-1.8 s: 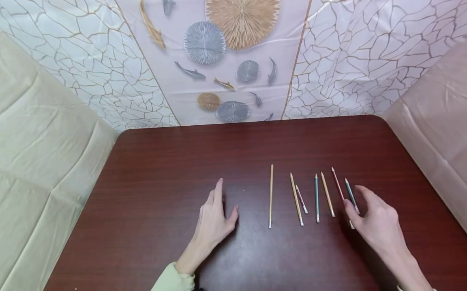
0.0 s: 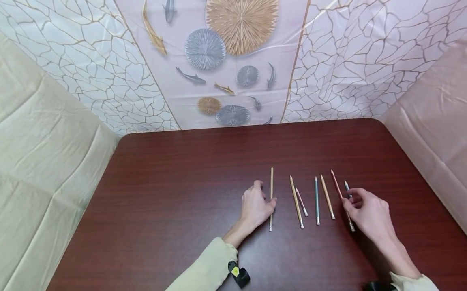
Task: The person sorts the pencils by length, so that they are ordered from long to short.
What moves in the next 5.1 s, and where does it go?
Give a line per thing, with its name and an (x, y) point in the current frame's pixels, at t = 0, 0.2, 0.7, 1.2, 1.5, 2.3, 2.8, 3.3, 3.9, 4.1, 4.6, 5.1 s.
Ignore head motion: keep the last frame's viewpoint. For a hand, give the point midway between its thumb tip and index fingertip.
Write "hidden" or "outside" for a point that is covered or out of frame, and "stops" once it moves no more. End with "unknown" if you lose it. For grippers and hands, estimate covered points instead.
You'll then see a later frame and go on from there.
long unsharpened yellow pencil: (271, 199) (271, 199) (271, 199) (272, 199) (272, 199) (271, 199) (270, 199) (269, 200) (261, 198) (255, 198) (241, 199) (232, 200)
long pink pencil: (342, 200) (342, 200) (342, 200) (341, 200) (341, 200) (340, 200) (339, 199) (339, 198) (332, 196) (323, 195) (302, 195) (289, 195)
left hand: (273, 190) (274, 191) (275, 192) (277, 193) (277, 193) (275, 198) (274, 199) (274, 200) (266, 195) (260, 195) (246, 194) (237, 196)
right hand: (348, 196) (348, 195) (347, 194) (344, 196) (343, 197) (342, 199) (342, 199) (342, 198) (335, 195) (327, 194) (305, 194) (293, 191)

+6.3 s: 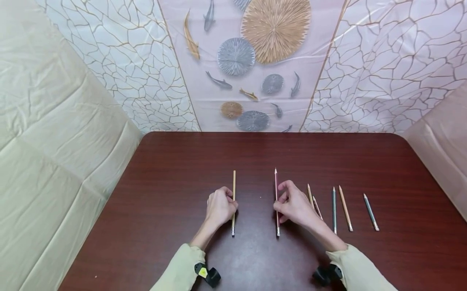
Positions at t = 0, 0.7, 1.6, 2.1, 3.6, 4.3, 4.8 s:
long unsharpened yellow pencil: (233, 203) (224, 202) stops
long pink pencil: (277, 202) (260, 204) (247, 207) (241, 204) (234, 204) stops
left hand: (239, 199) (230, 199) stops
right hand: (282, 197) (265, 199) (252, 204) (245, 202) (239, 202) stops

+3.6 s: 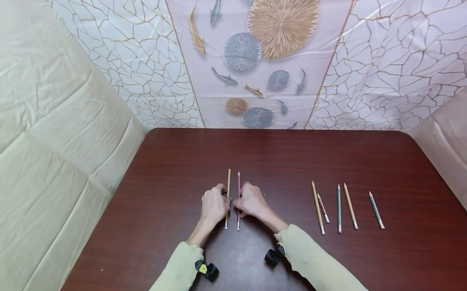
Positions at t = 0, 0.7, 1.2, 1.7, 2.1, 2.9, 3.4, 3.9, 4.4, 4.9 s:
right hand: (243, 199) (242, 198) (242, 198) (242, 198) (242, 198) (241, 197) (241, 198) (242, 196) (252, 196) (269, 198)

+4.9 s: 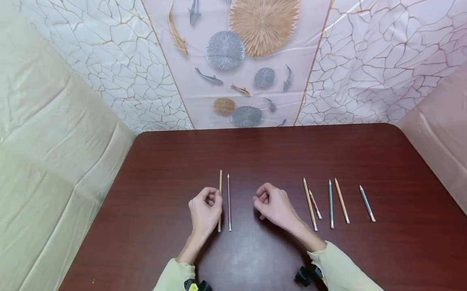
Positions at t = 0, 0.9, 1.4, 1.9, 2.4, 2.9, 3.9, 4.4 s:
left hand: (224, 193) (254, 197) (267, 198) (275, 199) (283, 199) (291, 198) (308, 201) (313, 201)
right hand: (260, 198) (284, 200) (304, 198) (319, 198) (333, 194) (341, 195) (341, 200) (340, 201)

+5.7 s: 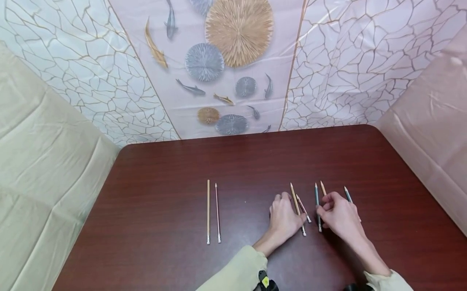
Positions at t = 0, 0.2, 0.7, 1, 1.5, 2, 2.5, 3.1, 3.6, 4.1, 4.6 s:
sharpened yellow pencil: (298, 209) (298, 209) (297, 209) (297, 209) (297, 209) (296, 208) (296, 208) (295, 207) (290, 206) (280, 206) (271, 206)
long teal pencil: (318, 207) (319, 206) (318, 205) (317, 205) (315, 205) (315, 205) (316, 205) (317, 205) (311, 205) (297, 206) (288, 209)
left hand: (302, 206) (303, 206) (303, 207) (303, 207) (302, 207) (301, 208) (301, 207) (299, 206) (294, 205) (283, 204) (275, 205)
right hand: (324, 204) (324, 204) (322, 204) (321, 204) (320, 204) (320, 206) (319, 206) (319, 205) (314, 204) (306, 205) (298, 203)

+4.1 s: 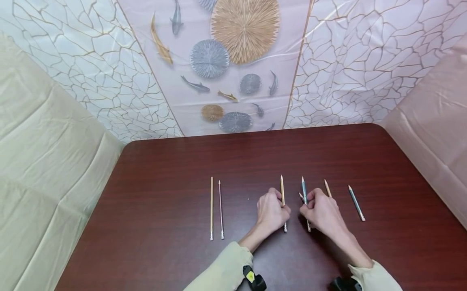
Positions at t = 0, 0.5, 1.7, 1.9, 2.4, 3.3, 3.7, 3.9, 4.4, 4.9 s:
sharpened yellow pencil: (284, 204) (275, 204) (258, 206) (255, 206) (246, 206) (236, 206) (234, 208) stops
long teal pencil: (306, 203) (298, 205) (281, 204) (277, 205) (272, 206) (260, 207) (258, 208) (258, 209) (252, 209) (251, 210)
left hand: (287, 202) (279, 203) (262, 204) (259, 205) (249, 205) (239, 206) (237, 207) (237, 208) stops
right hand: (310, 203) (302, 201) (287, 201) (283, 202) (276, 201) (265, 203) (263, 204) (262, 204) (257, 205) (255, 208)

